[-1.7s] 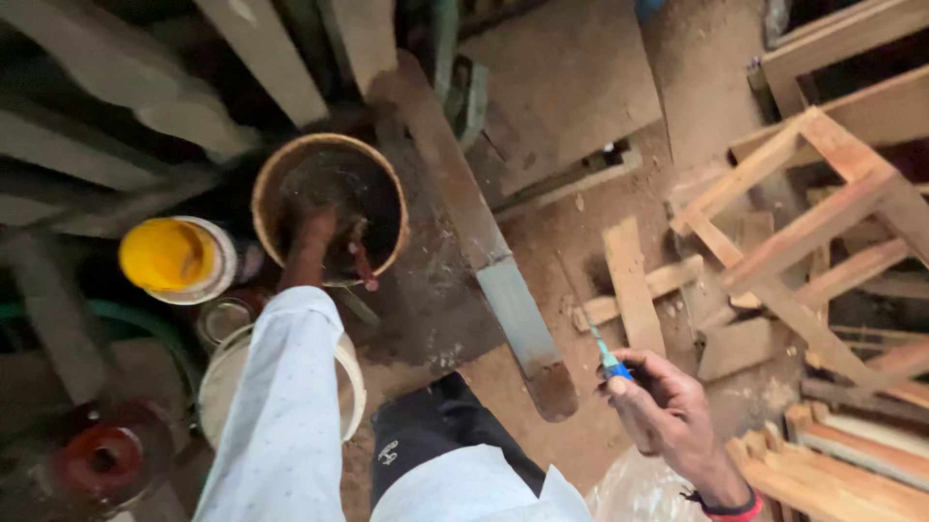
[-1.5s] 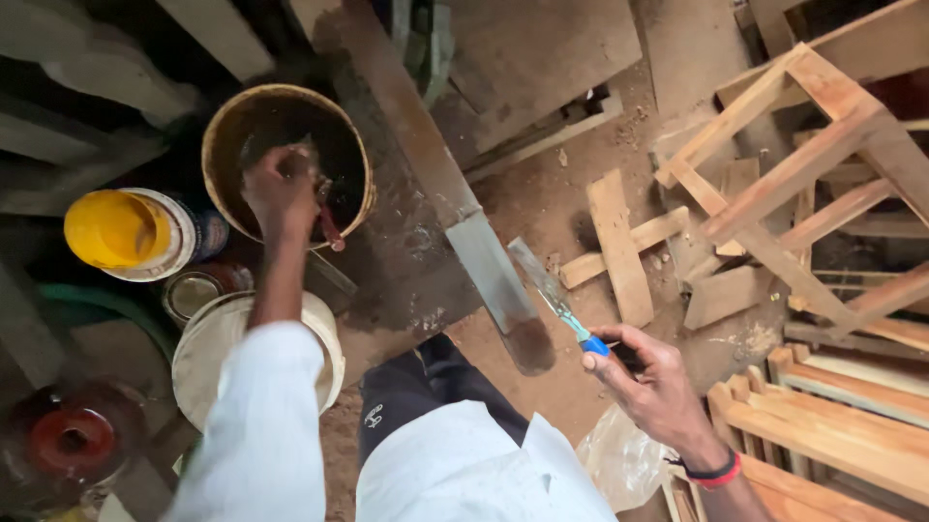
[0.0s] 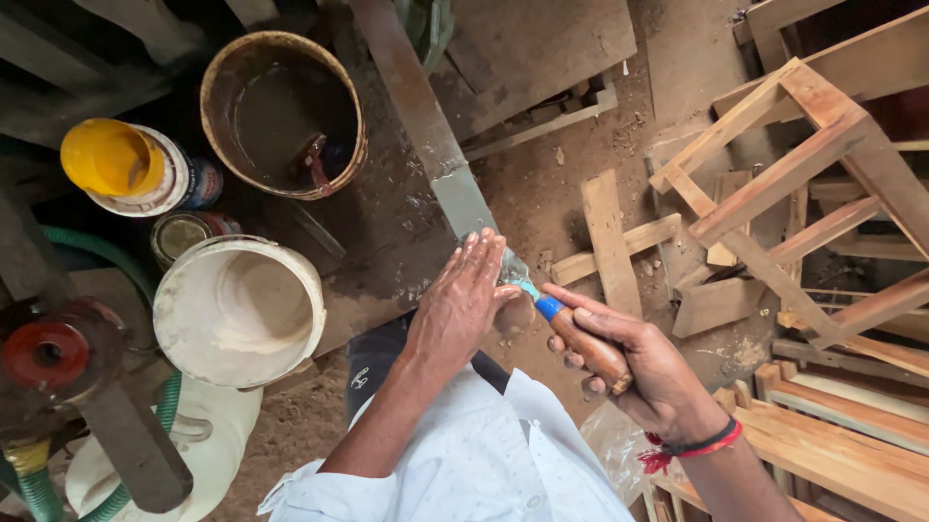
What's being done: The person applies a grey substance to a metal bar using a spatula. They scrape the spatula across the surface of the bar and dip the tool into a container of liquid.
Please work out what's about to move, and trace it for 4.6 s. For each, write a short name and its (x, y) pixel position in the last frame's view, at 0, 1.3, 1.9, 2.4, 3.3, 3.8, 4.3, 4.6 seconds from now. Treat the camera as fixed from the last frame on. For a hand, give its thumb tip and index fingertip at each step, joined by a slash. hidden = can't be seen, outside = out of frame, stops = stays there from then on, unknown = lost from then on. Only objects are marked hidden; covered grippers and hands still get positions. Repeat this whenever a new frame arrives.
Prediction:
wooden-handled chisel with blue collar: (541, 300) (504, 257) (521, 298) (518, 294) (495, 257) (493, 250) (498, 233) (514, 311)
left hand: (516, 290)/(495, 237) (471, 243)/(456, 199) (483, 283)/(471, 237) (472, 277)/(471, 237) (463, 250)/(448, 204) (463, 239)/(447, 197) (468, 224)/(450, 183) (478, 295)/(459, 250)
right hand: (585, 315)/(549, 293) (536, 265)/(511, 251) (554, 309)/(525, 301) (550, 300)/(522, 292) (529, 266)/(499, 250) (525, 260)/(498, 247) (531, 243)/(505, 233) (545, 324)/(527, 311)

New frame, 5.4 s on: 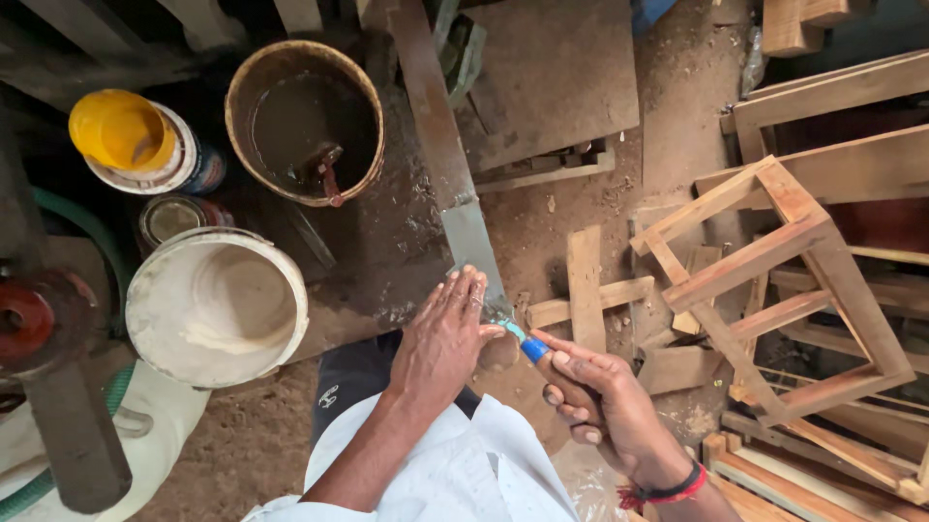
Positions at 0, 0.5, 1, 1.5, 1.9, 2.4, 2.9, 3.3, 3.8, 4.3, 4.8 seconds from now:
wooden-handled chisel with blue collar: (527, 342) (509, 306) (507, 303) (507, 302) (508, 289) (508, 289) (509, 281) (516, 293) (525, 291) (525, 283) (531, 274)
left hand: (499, 332)/(476, 278) (479, 298)/(459, 250) (473, 293)/(454, 253) (478, 288)/(456, 240) (479, 273)/(458, 226) (481, 274)/(456, 225) (481, 267)/(459, 220) (482, 280)/(463, 236) (490, 279)/(469, 233) (485, 272)/(469, 233) (492, 260)/(473, 217)
right hand: (563, 363)/(536, 342) (543, 318)/(515, 303) (545, 320)/(518, 311) (543, 315)/(514, 302) (543, 299)/(513, 285) (541, 295)/(510, 286) (542, 294)/(513, 282) (557, 306)/(529, 296) (568, 304)/(539, 297) (572, 293)/(547, 294) (571, 281)/(542, 274)

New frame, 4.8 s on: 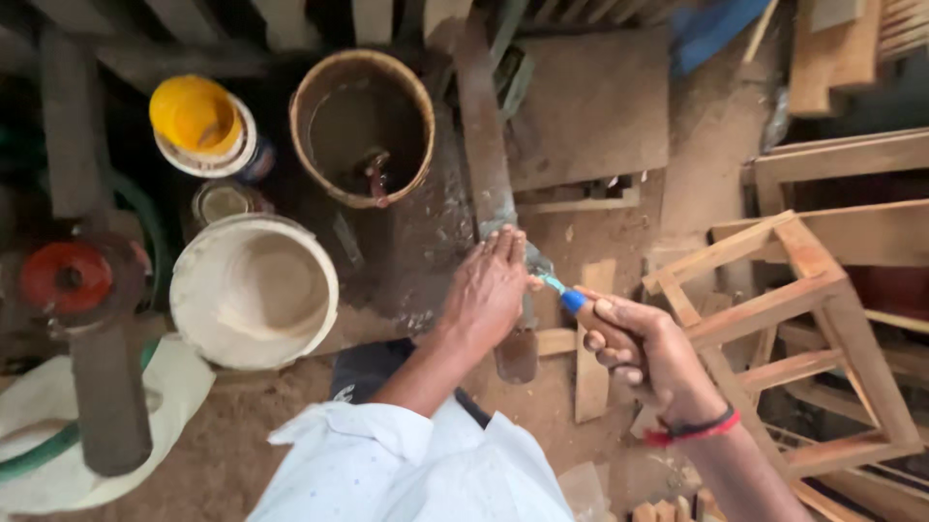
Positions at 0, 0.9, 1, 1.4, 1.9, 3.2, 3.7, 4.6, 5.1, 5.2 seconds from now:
wooden-handled chisel with blue collar: (566, 294) (571, 320) (569, 301) (573, 315) (556, 308) (565, 399) (559, 393) (554, 383) (551, 383) (559, 376)
left hand: (529, 275)/(516, 232) (532, 306)/(516, 260) (535, 279)/(516, 234) (536, 305)/(522, 256) (520, 300)/(508, 257) (537, 372)/(522, 317) (529, 362)/(510, 308) (519, 359)/(511, 325) (524, 360)/(506, 305) (512, 350)/(515, 298)
right hand: (607, 305)/(576, 295) (614, 337)/(586, 332) (608, 312)/(578, 303) (616, 327)/(585, 320) (596, 320)/(564, 307) (595, 406)/(572, 393) (588, 401)/(563, 386) (584, 397)/(553, 380) (582, 398)/(557, 380) (590, 387)/(564, 376)

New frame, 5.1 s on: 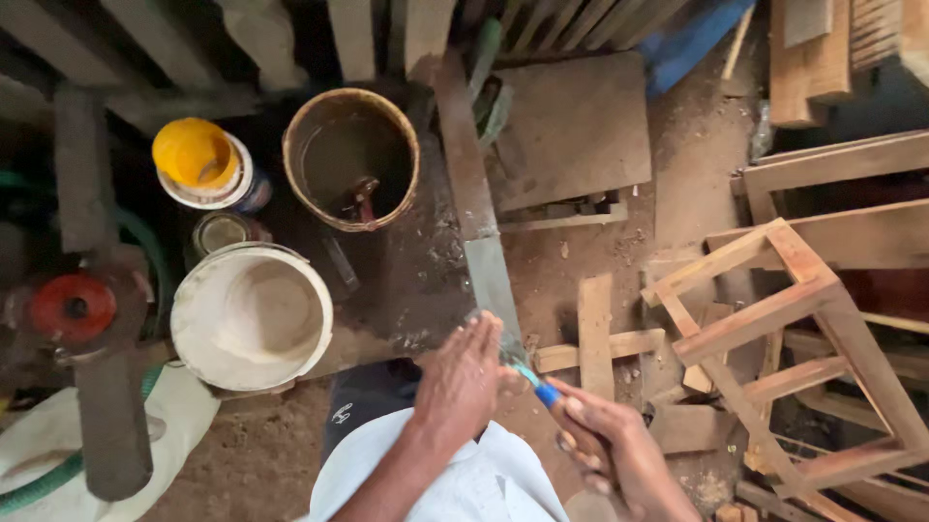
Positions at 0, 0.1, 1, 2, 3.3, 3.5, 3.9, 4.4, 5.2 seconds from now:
wooden-handled chisel with blue collar: (540, 387) (548, 380) (547, 385) (527, 328) (522, 318) (523, 318) (526, 328) (520, 289) (526, 323)
left hand: (513, 367)/(493, 313) (501, 357)/(501, 305) (507, 358)/(499, 305) (462, 324)/(455, 271) (451, 339)/(466, 307) (451, 334)/(466, 305) (459, 343)/(471, 310) (447, 320)/(459, 290) (453, 344)/(471, 317)
right hand: (569, 399)/(546, 384) (577, 388)/(553, 380) (575, 385)/(547, 371) (553, 361)/(540, 322) (529, 337)/(491, 304) (522, 334)/(491, 304) (531, 349)/(498, 314) (528, 321)/(498, 284) (525, 348)/(489, 315)

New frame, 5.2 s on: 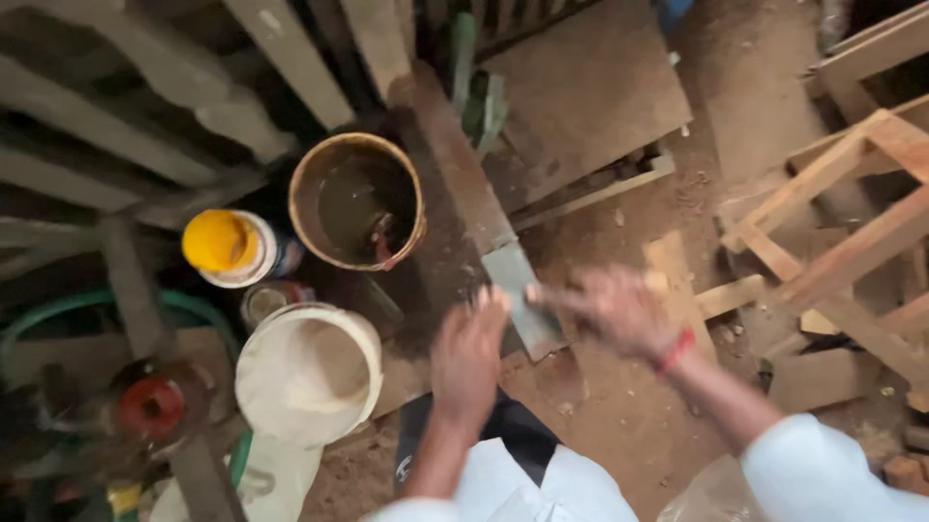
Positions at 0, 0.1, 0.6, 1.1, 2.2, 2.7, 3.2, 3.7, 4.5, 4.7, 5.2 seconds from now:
wooden-handled chisel with blue collar: (559, 294) (543, 252) (542, 245) (541, 265) (584, 337) (568, 328) (481, 258) (314, 317) (196, 425) (158, 458) outside
left hand: (491, 332)/(500, 303) (470, 305)/(486, 270) (464, 289)/(481, 257) (470, 294)/(485, 270) (512, 357)/(521, 329) (494, 352)/(504, 316) (360, 232)/(333, 201) (211, 307)/(239, 275) outside/(20, 396) outside outside
right hand: (569, 320)/(519, 296) (561, 293)/(525, 261) (546, 268)/(509, 245) (547, 284)/(507, 263) (588, 345)/(541, 325) (577, 336)/(525, 313) (473, 224)/(451, 231) (301, 281)/(274, 301) (175, 391)/(173, 434) (143, 420)/(140, 460) (23, 498)/outside

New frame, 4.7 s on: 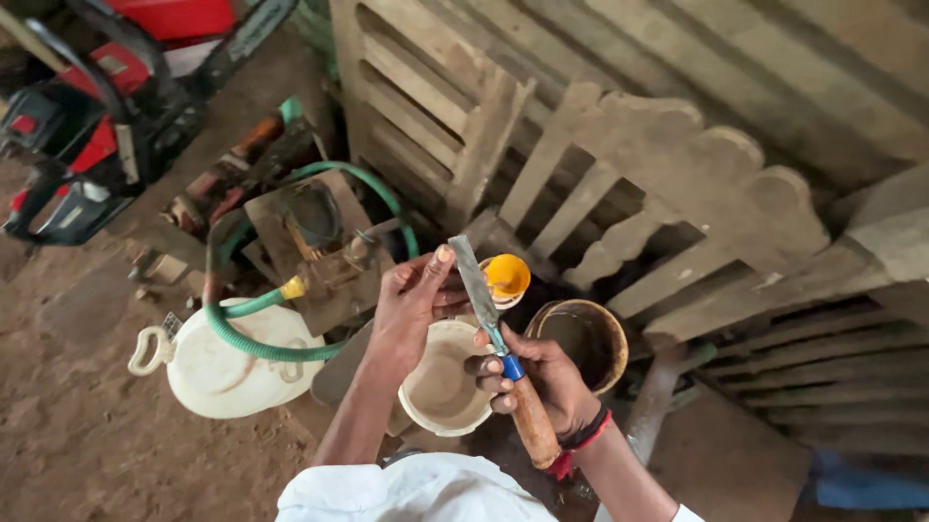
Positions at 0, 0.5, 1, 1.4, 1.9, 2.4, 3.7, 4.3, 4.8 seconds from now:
wooden-handled chisel with blue collar: (507, 357) (452, 330) (487, 342) (582, 382) (620, 405) (617, 390) (680, 519) outside outside
left hand: (445, 254)/(468, 264) (379, 247)/(400, 248) (465, 270)/(460, 260) (539, 296)/(541, 296) (579, 340)/(568, 344) (618, 373)/(627, 351) (645, 397)/(647, 389) outside outside
right hand: (511, 334)/(482, 342) (454, 299)/(425, 321) (493, 315)/(465, 330) (590, 365)/(566, 365) (631, 399)/(618, 399) (634, 389)/(618, 387) outside/(678, 515) outside outside

